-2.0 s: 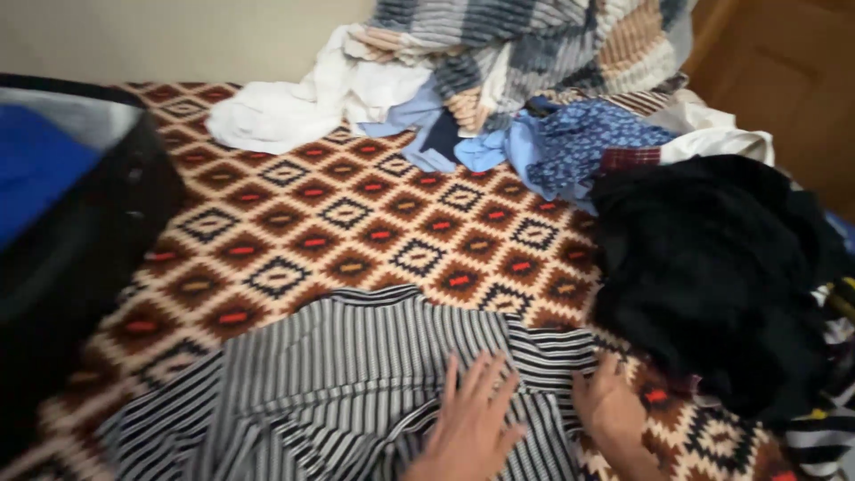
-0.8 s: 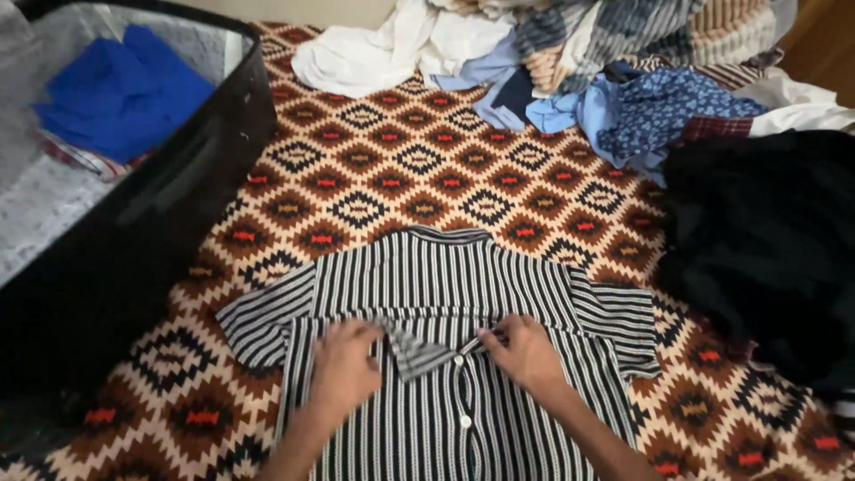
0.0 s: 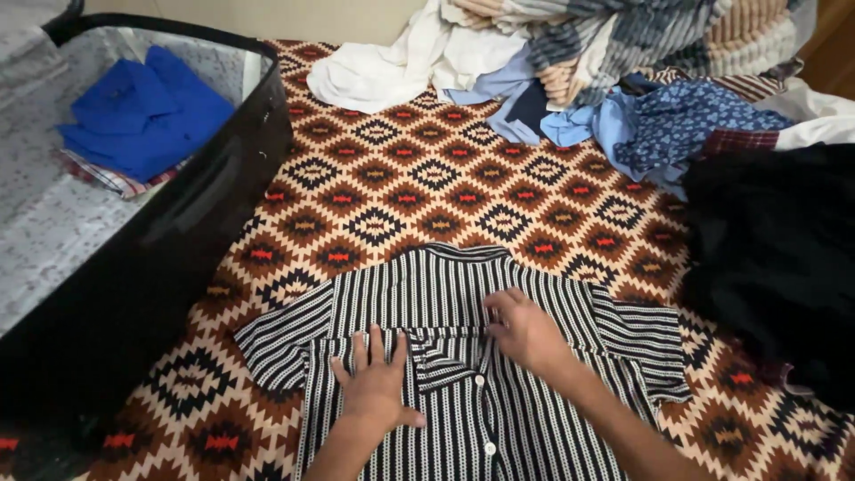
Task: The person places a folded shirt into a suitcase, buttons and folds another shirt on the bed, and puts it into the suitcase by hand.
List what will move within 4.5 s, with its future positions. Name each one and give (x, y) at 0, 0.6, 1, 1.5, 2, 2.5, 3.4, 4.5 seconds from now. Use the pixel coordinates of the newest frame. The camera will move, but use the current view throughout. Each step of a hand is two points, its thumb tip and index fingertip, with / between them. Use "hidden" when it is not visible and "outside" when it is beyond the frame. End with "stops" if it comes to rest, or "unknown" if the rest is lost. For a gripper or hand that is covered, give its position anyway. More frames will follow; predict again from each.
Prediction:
black and white striped shirt: (461, 394) (467, 396) (468, 388) (469, 353) (462, 347) (457, 351) (466, 369) (480, 381)
left hand: (425, 427)/(401, 329) (422, 435)/(402, 331) (379, 360)/(351, 338) (345, 348)/(334, 327) (336, 299)/(316, 278) (327, 397)/(303, 391) (281, 360)/(260, 392) (358, 383)/(337, 339)
right hand: (488, 328)/(487, 304) (479, 357)/(478, 354) (553, 364)/(566, 338) (630, 374)/(618, 356) (586, 307)/(598, 291) (602, 415)/(618, 417) (431, 401)/(427, 373) (408, 351)/(419, 349)

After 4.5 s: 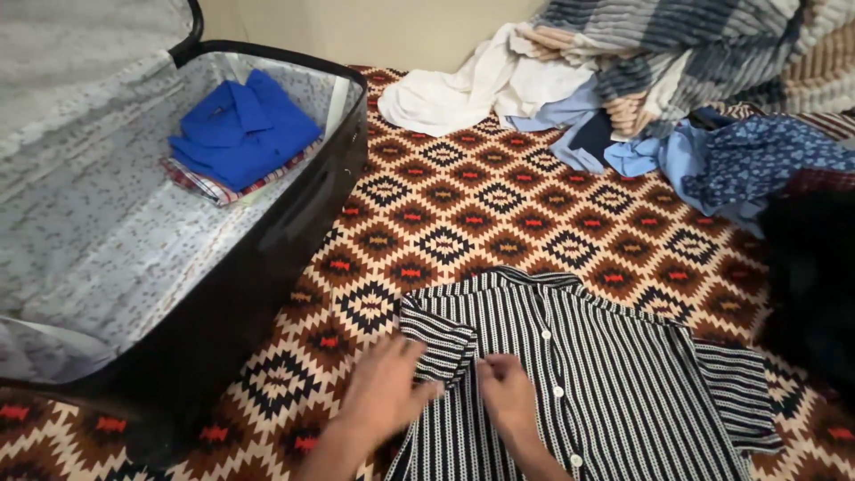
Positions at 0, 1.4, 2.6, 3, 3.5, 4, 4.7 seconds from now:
black and white striped shirt: (554, 394) (552, 373) (556, 397) (533, 393) (532, 389) (537, 404) (505, 376)
left hand: (439, 386)/(419, 342) (406, 304)/(400, 295) (489, 407)/(483, 364) (564, 413)/(565, 386) (661, 451)/(649, 352) (592, 329)/(585, 298) (607, 353)/(595, 342)
right hand: (479, 360)/(488, 359) (399, 379)/(423, 357) (482, 422)/(485, 397) (660, 390)/(672, 378) (716, 398)/(732, 400) (604, 386)/(613, 372) (615, 413)/(627, 412)

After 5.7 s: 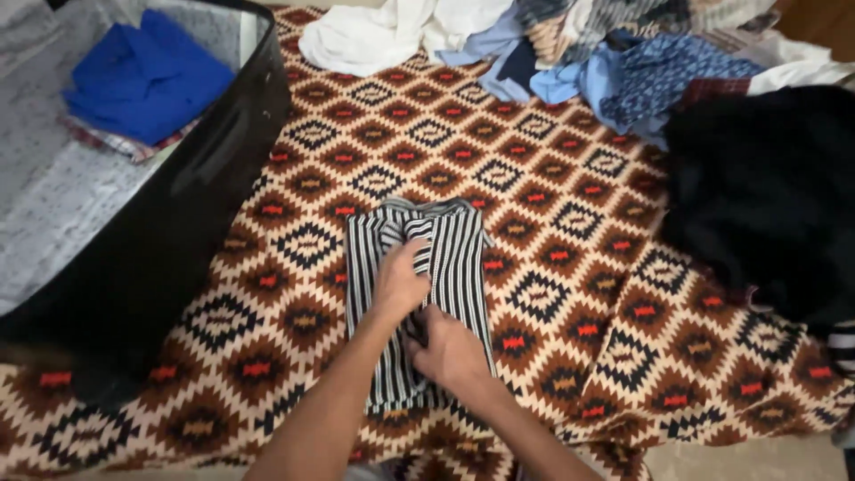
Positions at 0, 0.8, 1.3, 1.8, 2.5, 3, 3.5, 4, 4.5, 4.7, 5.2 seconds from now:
black and white striped shirt: (417, 305) (433, 274) (436, 291) (452, 349) (461, 374) (454, 352) (448, 342) (442, 332) (459, 307) (452, 267) (338, 158)
left hand: (421, 271)/(421, 243) (377, 216)/(369, 209) (380, 313)/(361, 289) (333, 425)/(399, 374) (410, 400)/(396, 401) (392, 310)/(379, 316) (458, 335)/(449, 306) (412, 318)/(431, 309) (459, 306)/(498, 301) (447, 267)/(491, 260) (282, 150)/(332, 150)
right hand: (412, 346)/(427, 324) (494, 234)/(491, 228) (492, 332)/(512, 312) (558, 430)/(513, 374) (534, 400)/(521, 377) (514, 319)/(526, 330) (505, 322)/(537, 312) (413, 304)/(434, 271) (547, 262)/(558, 236) (545, 241)/(560, 232) (401, 134)/(414, 148)

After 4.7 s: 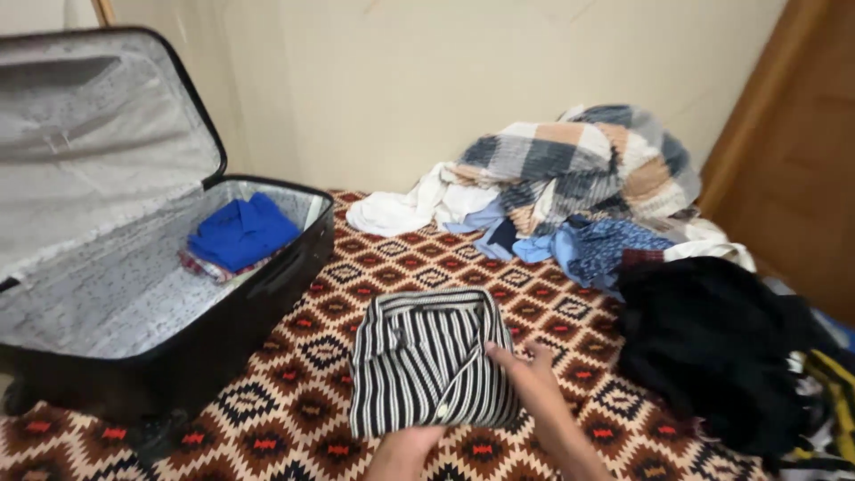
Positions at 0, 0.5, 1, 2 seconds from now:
black and white striped shirt: (430, 363) (367, 287) (271, 237) (280, 276)
left hand: (426, 361)/(460, 363) (332, 279)/(364, 282) (206, 230)/(230, 233) (264, 294)/(260, 279)
right hand: (488, 346)/(510, 346) (409, 274)/(420, 284) (299, 213)/(325, 208) (315, 246)/(312, 236)

